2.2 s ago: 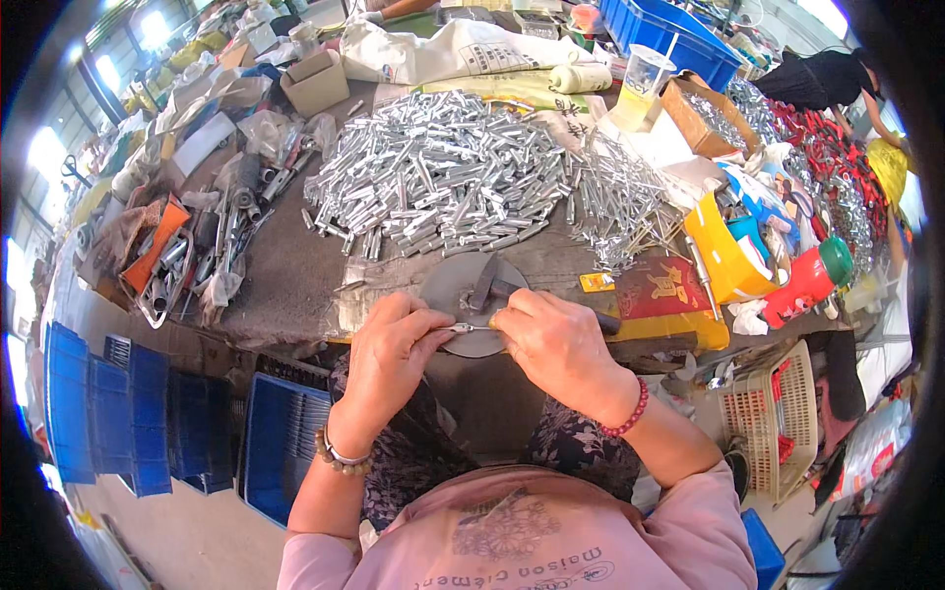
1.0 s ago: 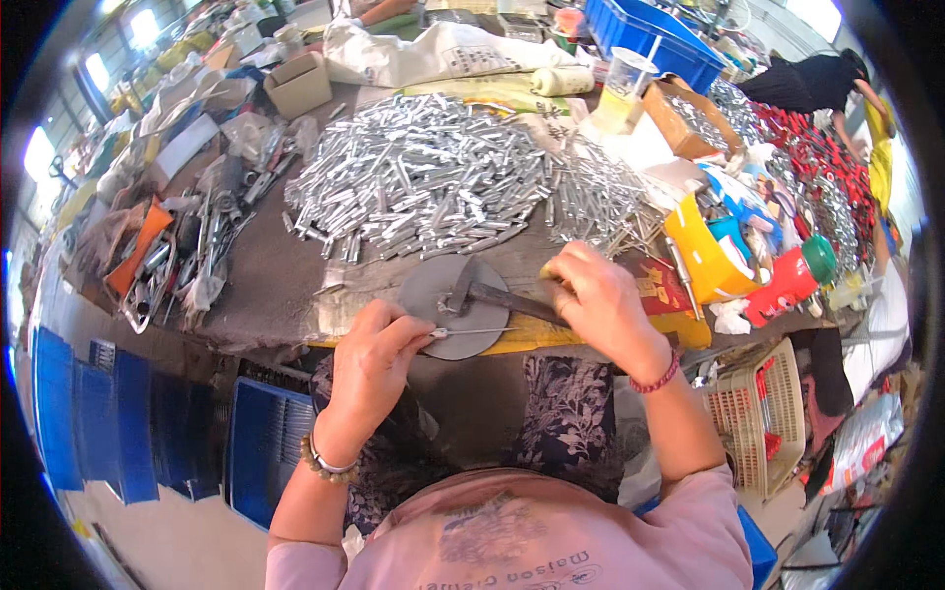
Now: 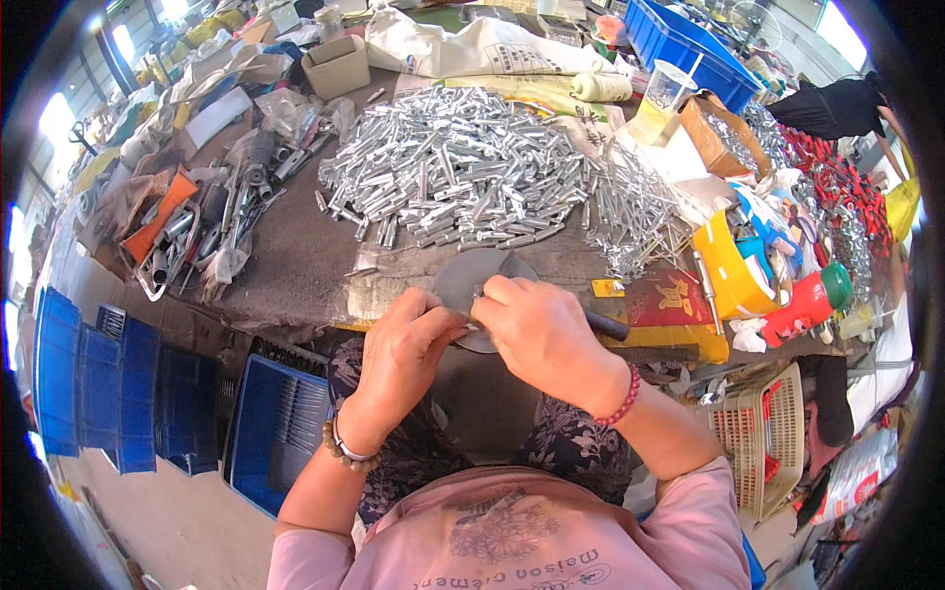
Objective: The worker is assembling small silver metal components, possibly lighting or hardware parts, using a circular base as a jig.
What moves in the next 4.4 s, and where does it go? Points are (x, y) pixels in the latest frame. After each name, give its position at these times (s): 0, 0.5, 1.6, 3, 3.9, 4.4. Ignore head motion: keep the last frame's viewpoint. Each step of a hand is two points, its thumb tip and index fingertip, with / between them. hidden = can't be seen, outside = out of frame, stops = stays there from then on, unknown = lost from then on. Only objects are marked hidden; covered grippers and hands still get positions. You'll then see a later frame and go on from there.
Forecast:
dark-handled hammer: (520, 276) (530, 295) (534, 309) (519, 306) (525, 293) (525, 293)
silver socket with thin rod: (472, 327) (490, 326) (478, 326) (472, 325) (467, 352) (408, 374)
left hand: (455, 334)/(456, 322) (456, 332)/(454, 318) (451, 334)/(450, 321) (440, 332)/(441, 320) (441, 349)/(432, 313) (400, 368)/(380, 334)
right hand: (495, 326)/(484, 315) (553, 319)/(537, 289) (554, 342)/(530, 312) (546, 336)/(519, 305) (487, 406)/(489, 386) (486, 398)/(483, 369)

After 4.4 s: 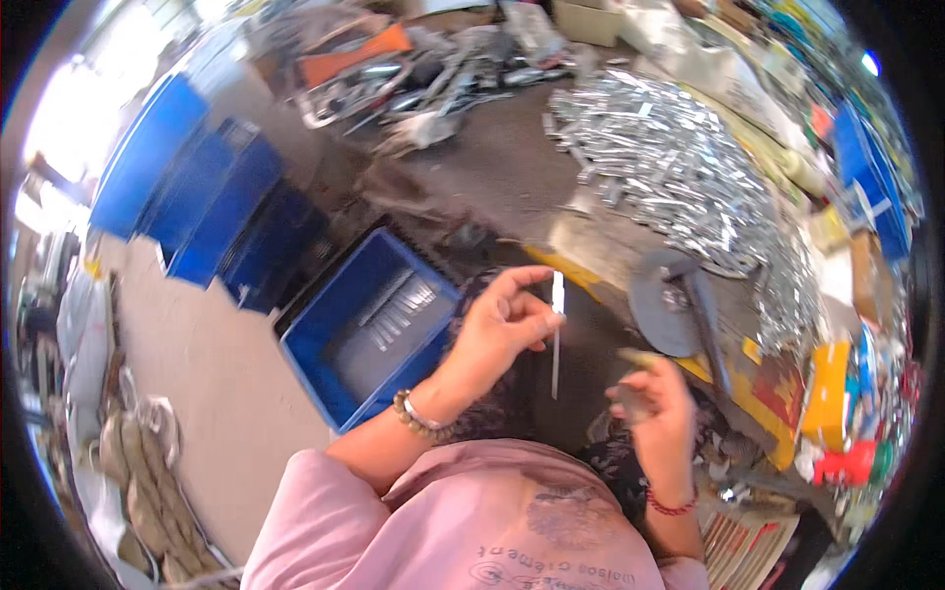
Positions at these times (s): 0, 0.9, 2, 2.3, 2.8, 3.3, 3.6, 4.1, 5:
short silver metal socket: hidden hidden hidden hidden (592, 203) (632, 287) (635, 294) (643, 306) (633, 311)
thin silver metal rod: hidden hidden hidden hidden hidden hidden (734, 337) (670, 326) (661, 326)
left hand: (557, 318)/(547, 276) (363, 328)/(351, 323) (555, 186)/(558, 176) (565, 183)/(564, 173) (593, 207)/(603, 196) (630, 284)/(641, 270) (633, 298)/(640, 290) (631, 305)/(634, 294) (618, 310)/(628, 298)
right hand: (616, 387)/(626, 359) (689, 356)/(688, 336) (737, 383)/(747, 361) (782, 351)/(789, 345) (766, 356)/(775, 344) (761, 370)/(776, 349) (741, 345)/(753, 334) (679, 349)/(689, 340) (677, 345)/(677, 349)

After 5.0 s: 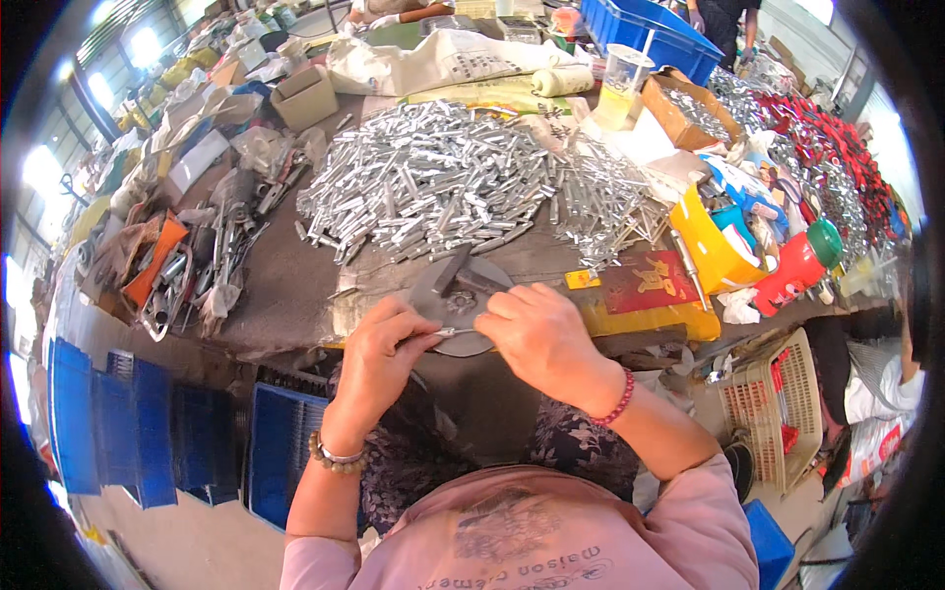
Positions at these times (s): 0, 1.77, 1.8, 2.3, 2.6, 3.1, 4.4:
dark-handled hammer: (484, 283) (484, 283) (484, 283) (484, 283) (484, 283) (489, 283) (498, 307)
right hand: (494, 335)/(496, 338) (466, 324)/(463, 310) (465, 324)/(462, 310) (469, 330)/(458, 314) (473, 331)/(459, 314) (520, 309)/(508, 277) (529, 336)/(515, 301)

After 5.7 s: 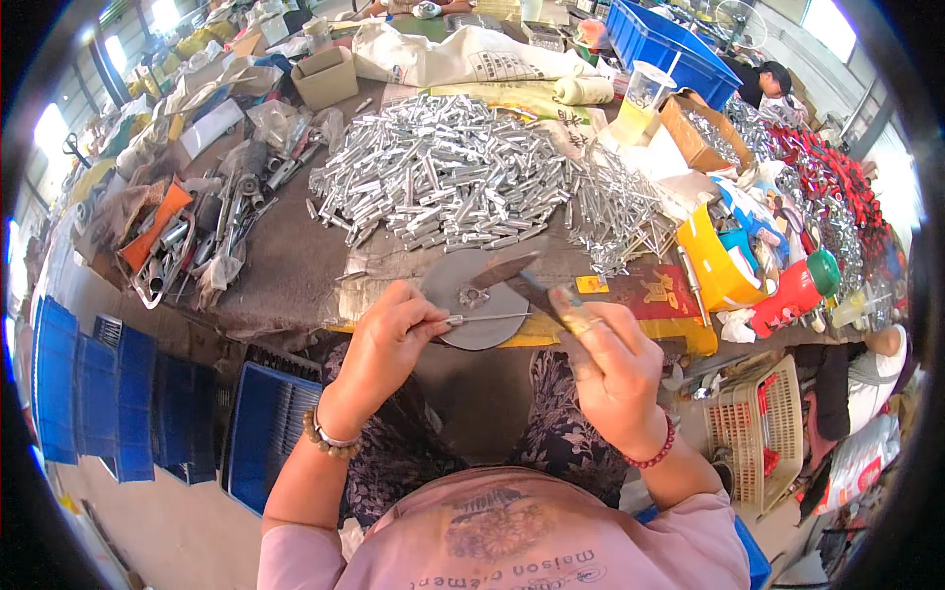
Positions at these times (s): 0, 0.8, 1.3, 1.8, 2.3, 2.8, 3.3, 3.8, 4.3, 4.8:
dark-handled hammer: (532, 292) (498, 309) (518, 284) stops
short silver metal socket: (452, 320) (455, 314) (452, 326) (457, 328) (419, 344) (276, 454) hidden hidden hidden hidden
thin silver metal rod: (493, 317) (474, 312) (485, 336) (472, 369) (445, 389) (302, 467) hidden hidden hidden hidden
left hand: (440, 328)/(441, 316) (444, 326)/(438, 317) (439, 332)/(441, 317) (437, 342)/(425, 305) (427, 368)/(409, 332) (280, 452)/(270, 447) (294, 441)/(285, 443) (244, 343)/(246, 343) (359, 240)/(345, 239) (421, 315)/(408, 306)
right hand: (563, 346)/(544, 299) (549, 351)/(512, 314) (510, 359)/(520, 350) (478, 400)/(484, 383) (468, 415)/(459, 385) (543, 316)/(543, 297) (555, 317)/(555, 294) (521, 339)/(512, 315) (502, 344)/(495, 314) (637, 269)/(633, 256)

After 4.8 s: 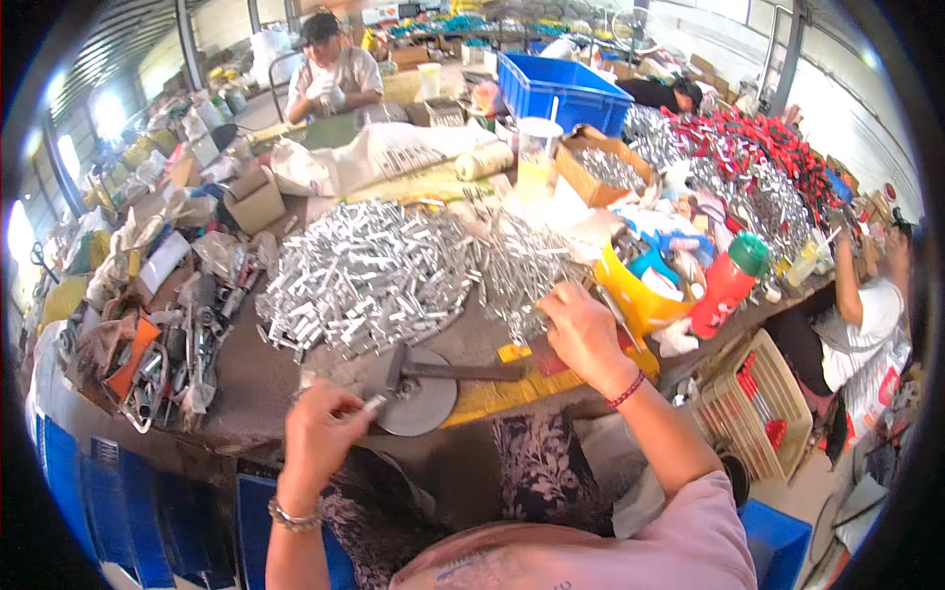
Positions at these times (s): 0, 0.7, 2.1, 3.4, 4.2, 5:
short silver metal socket: (372, 406) (395, 408) (400, 413) stops
thin silver metal rod: hidden hidden (413, 410) (435, 403) (436, 403) hidden
left hand: (368, 412)/(355, 407) (394, 412)/(386, 402) stops
right hand: (554, 320)/(545, 310) (543, 325)/(527, 318) (428, 408)/(433, 410) (509, 318)/(504, 310) (503, 321)/(498, 313) (397, 402)/(369, 379)

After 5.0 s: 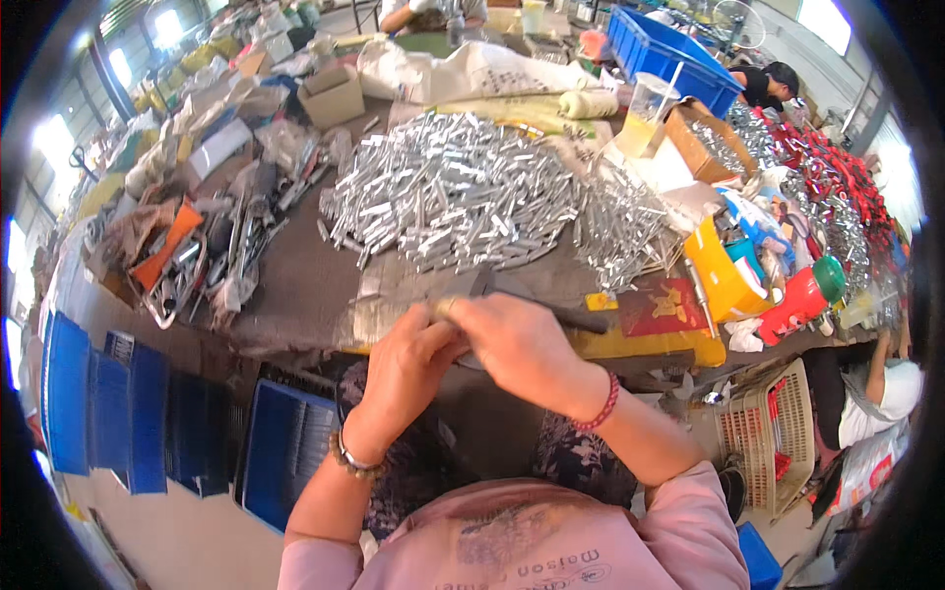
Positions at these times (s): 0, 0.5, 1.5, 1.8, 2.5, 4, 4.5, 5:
dark-handled hammer: (534, 307) (534, 307) (526, 323) (502, 343) (530, 316) stops
short silver metal socket: (472, 345) (473, 345) (474, 344) (466, 344) (470, 349) (299, 480) hidden hidden
thin silver metal rod: hidden hidden (511, 342) (520, 344) (493, 374) (321, 491) hidden hidden
left hand: (455, 347)/(456, 336) (461, 351)/(458, 340) (461, 349)/(459, 336) (459, 351)/(457, 341) (455, 353)/(457, 330) (301, 480)/(296, 479) (270, 464)/(271, 467) (408, 280)/(398, 252)
right hand: (474, 334)/(451, 303) (488, 341)/(473, 297) (558, 350)/(534, 311) (551, 379)/(508, 347) (512, 392)/(520, 375) (544, 341)/(543, 319) (530, 352)/(522, 331) (525, 376)/(515, 357)

